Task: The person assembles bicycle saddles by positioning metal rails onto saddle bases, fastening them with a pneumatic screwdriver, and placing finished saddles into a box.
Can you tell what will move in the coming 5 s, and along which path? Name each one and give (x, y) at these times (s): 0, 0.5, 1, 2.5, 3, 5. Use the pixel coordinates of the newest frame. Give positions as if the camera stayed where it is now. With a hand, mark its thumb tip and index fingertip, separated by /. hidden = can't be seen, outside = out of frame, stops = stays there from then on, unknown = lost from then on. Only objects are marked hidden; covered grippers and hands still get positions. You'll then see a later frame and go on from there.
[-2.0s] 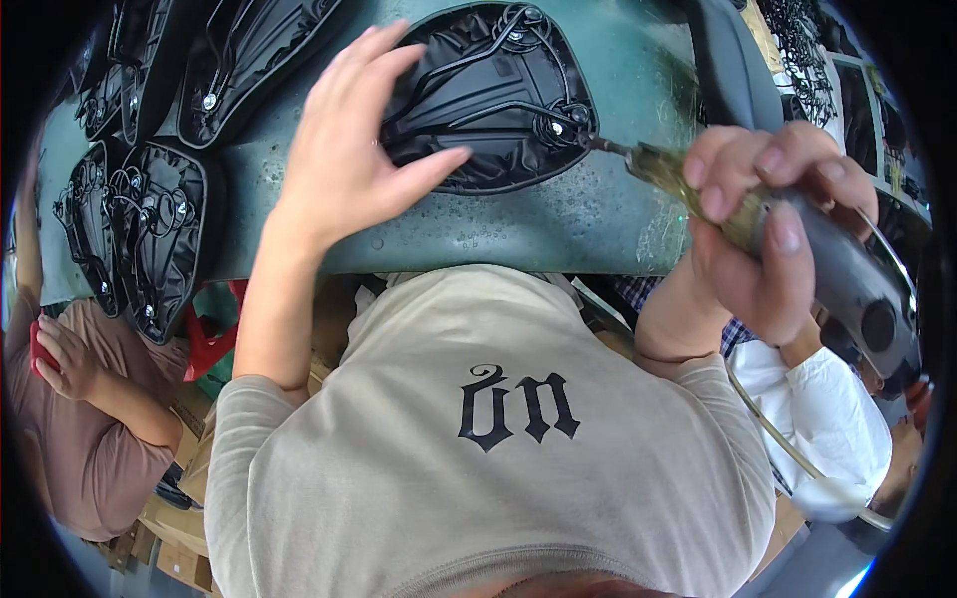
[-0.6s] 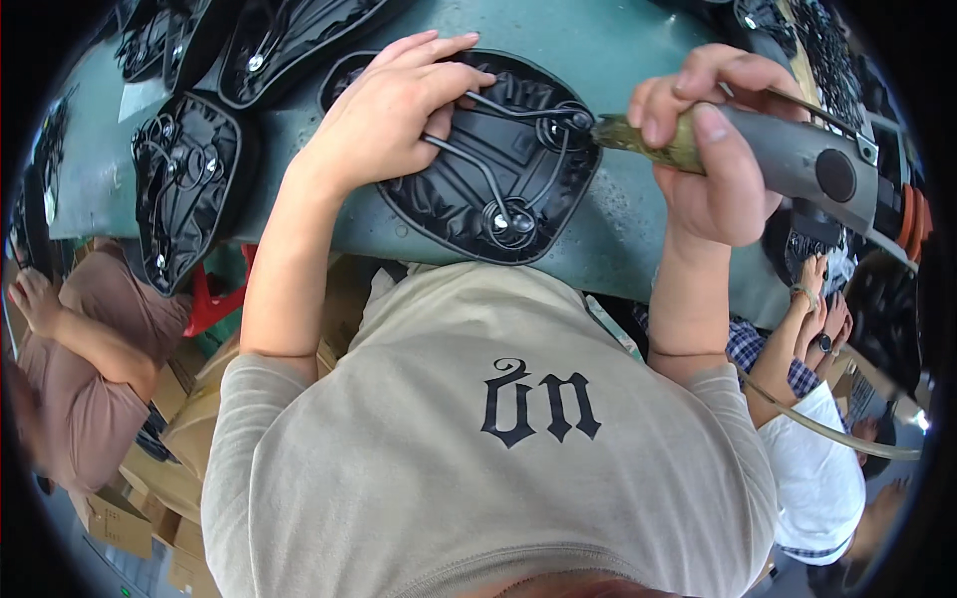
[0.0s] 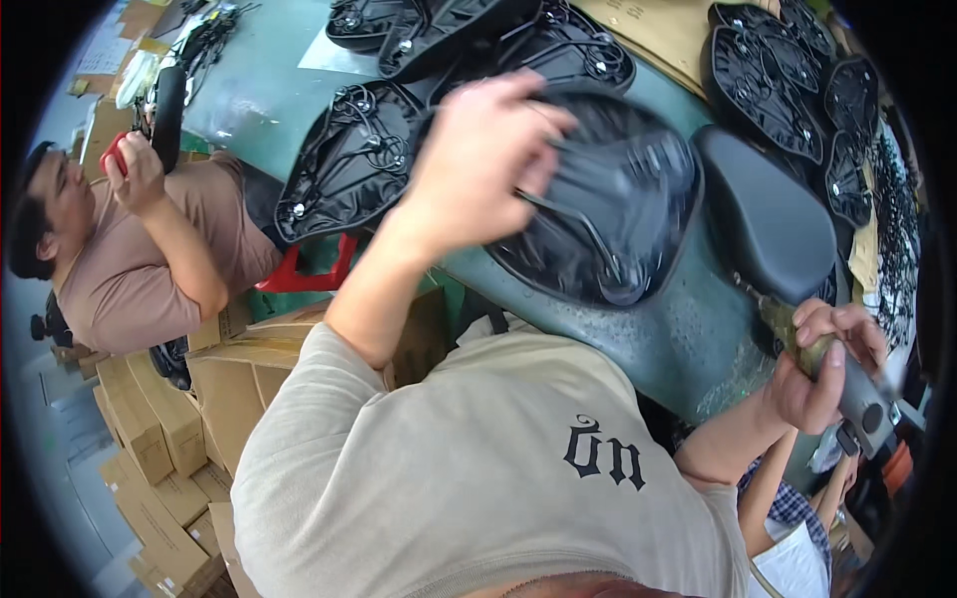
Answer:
pneumatic screwdriver: (840, 381) (815, 337) (791, 329) (767, 380) (812, 415) (828, 310)
black bicycle saddle: (583, 194) (254, 93) (315, 80) stops
black bicycle saddle: (766, 212) (766, 212) (766, 212) (692, 236) (646, 244) (639, 253)
left hand: (522, 155)/(544, 138) (247, 83)/(239, 105) (524, 76)/(531, 33) (653, 230)/(626, 220) (621, 175)/(611, 134) (622, 223)/(651, 211)
right hand: (832, 361)/(867, 319) (785, 304)/(809, 278) (756, 283)/(794, 266) (721, 341)/(751, 340) (822, 439)/(867, 397) (820, 295)/(840, 255)

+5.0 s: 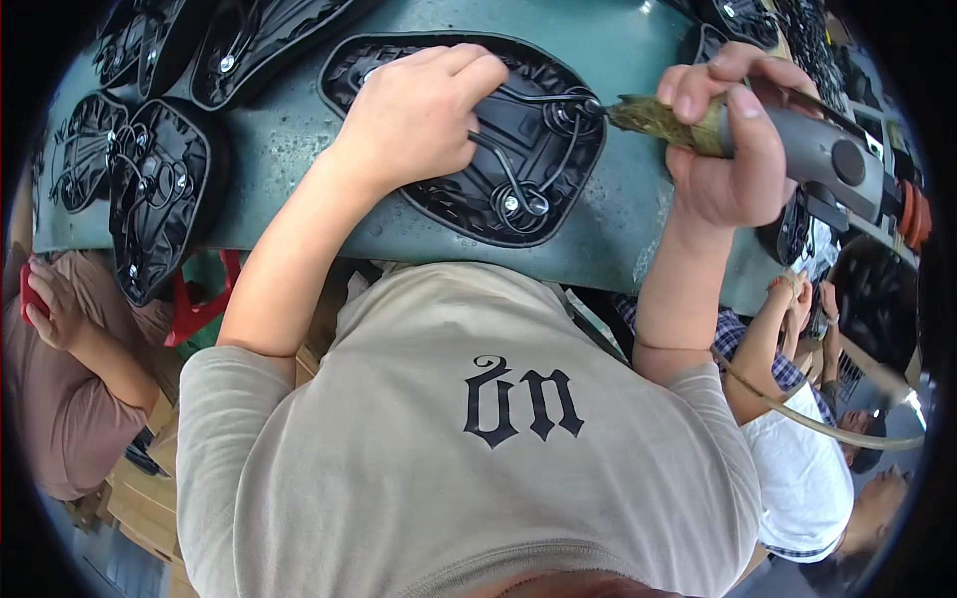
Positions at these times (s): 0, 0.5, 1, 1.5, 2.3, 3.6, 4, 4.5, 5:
pneumatic screwdriver: (785, 145) (761, 92) (789, 164) (736, 169) (806, 265) (715, 227) (698, 223) (795, 326) (750, 265)
black bicycle saddle: (478, 135) (472, 133) (392, 52) (101, 144) (86, 178) stops
black bicycle saddle: (729, 114) (729, 114) (729, 114) (729, 114) (567, 80) (592, 81) (604, 70) (510, 121) (496, 128)
left hand: (457, 106)/(486, 79) (450, 109)/(488, 82) (305, 44)/outside (85, 173)/(78, 186) (510, 105)/(469, 106) (538, 211)/(554, 176) (535, 205)/(544, 181) (450, 164)/(471, 109) (507, 130)/(531, 70)
right hand: (766, 126)/(785, 68) (719, 70)/(721, 27) (774, 129)/(776, 107) (727, 118)/(731, 113) (770, 218)/(817, 166) (657, 198)/(694, 141) (619, 176)/(647, 122) (806, 336)/(874, 284) (700, 228)/(742, 196)

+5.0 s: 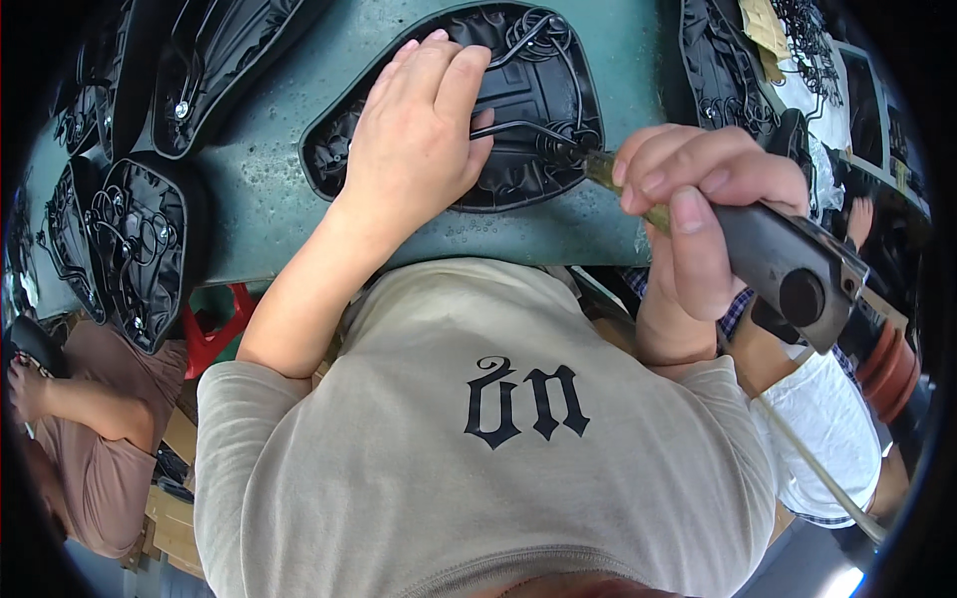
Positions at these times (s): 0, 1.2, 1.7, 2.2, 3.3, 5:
pneumatic screwdriver: (748, 247) (717, 39) (822, 164) (758, 140) (729, 138) outside
black bicycle saddle: (471, 112) (436, 130) (444, 125) hidden hidden hidden
black bicycle saddle: outside outside outside outside outside (495, 146)
left hand: (475, 118)/(487, 53) (390, 105)/(431, 69) (407, 115)/(429, 80) (25, 256)/(25, 261) unknown
right hand: (688, 207)/(732, 170) (693, 19)/outside (833, 144)/(857, 89) (715, 103)/(740, 72) (651, 94)/(699, 62) outside

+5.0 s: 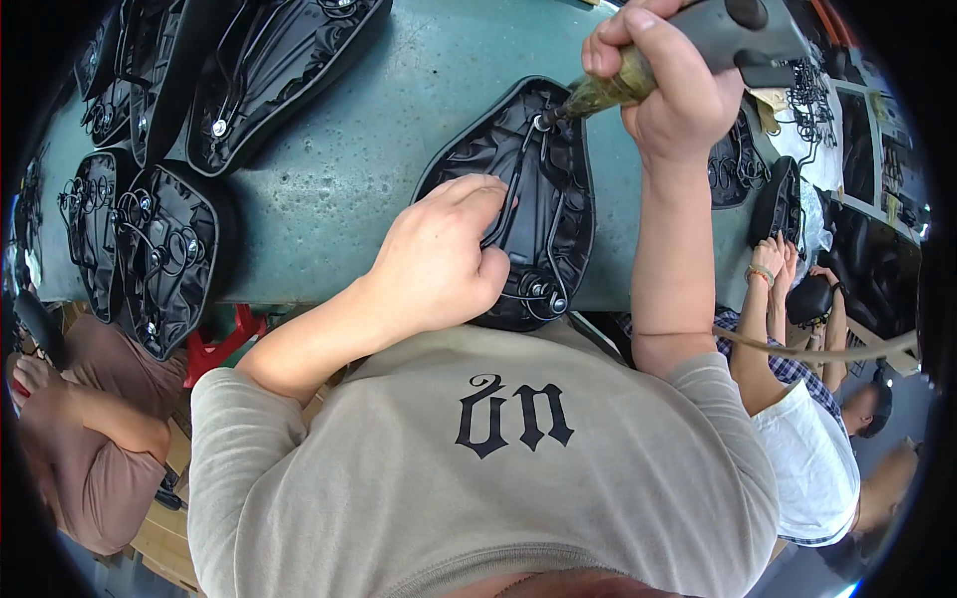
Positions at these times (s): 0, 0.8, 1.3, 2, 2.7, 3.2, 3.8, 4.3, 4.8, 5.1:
pneumatic screwdriver: (703, 42) (859, 288) (788, 156) (860, 254) (806, 196) (762, 153) (795, 226) (709, 149) (718, 153) (710, 162)
black bicycle saddle: (516, 202) (514, 167) (478, 155) (470, 141) (488, 113) (486, 104) (448, 106) (82, 209) (70, 200) (70, 200)
left hand: (477, 241)/(501, 199) (487, 152)/(518, 127) (470, 139)/(495, 110) (478, 134)/(472, 110) (475, 123)/(466, 84) (474, 119)/(472, 72) (414, 117)/(398, 73) (67, 193)/(70, 220) unknown
right hand: (640, 20)/(652, 10) (845, 253)/(888, 213) (756, 126)/(777, 75) (821, 200)/(854, 149) (758, 147)/(802, 108) (664, 101)/(705, 89) (759, 177)/(791, 155) (652, 125)/(679, 104) (677, 121)/(704, 104) (664, 132)/(697, 115)

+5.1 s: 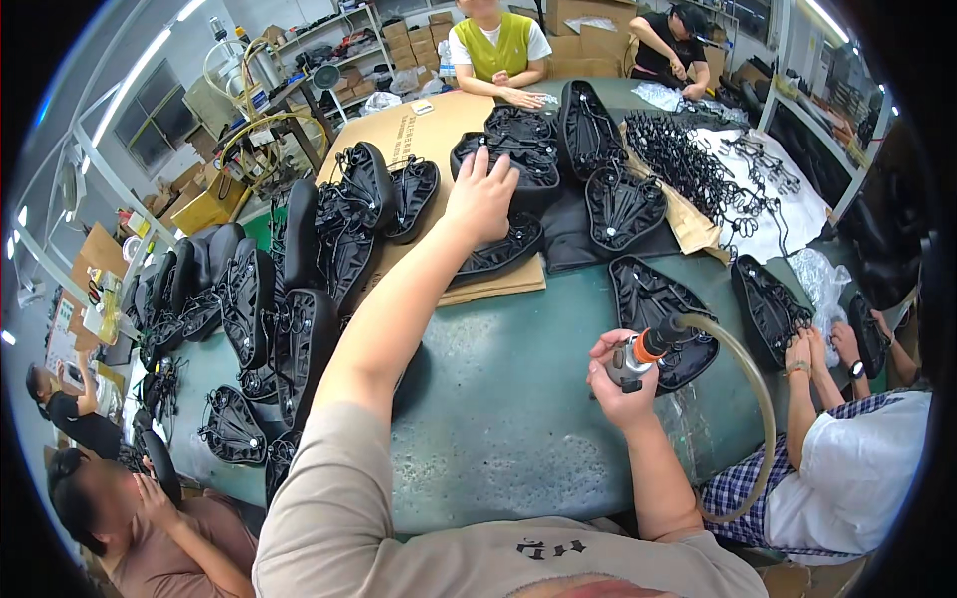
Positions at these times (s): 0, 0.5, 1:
pneumatic screwdriver: (631, 362) (634, 354) (641, 345)
black bicycle saddle: (504, 169) (501, 277) (522, 451)
left hand: (498, 207)/(509, 172) (487, 355)/(492, 321) (487, 500)/(484, 483)
right hand: (589, 366)/(603, 339) (594, 360)/(610, 333) (588, 337)/(601, 300)

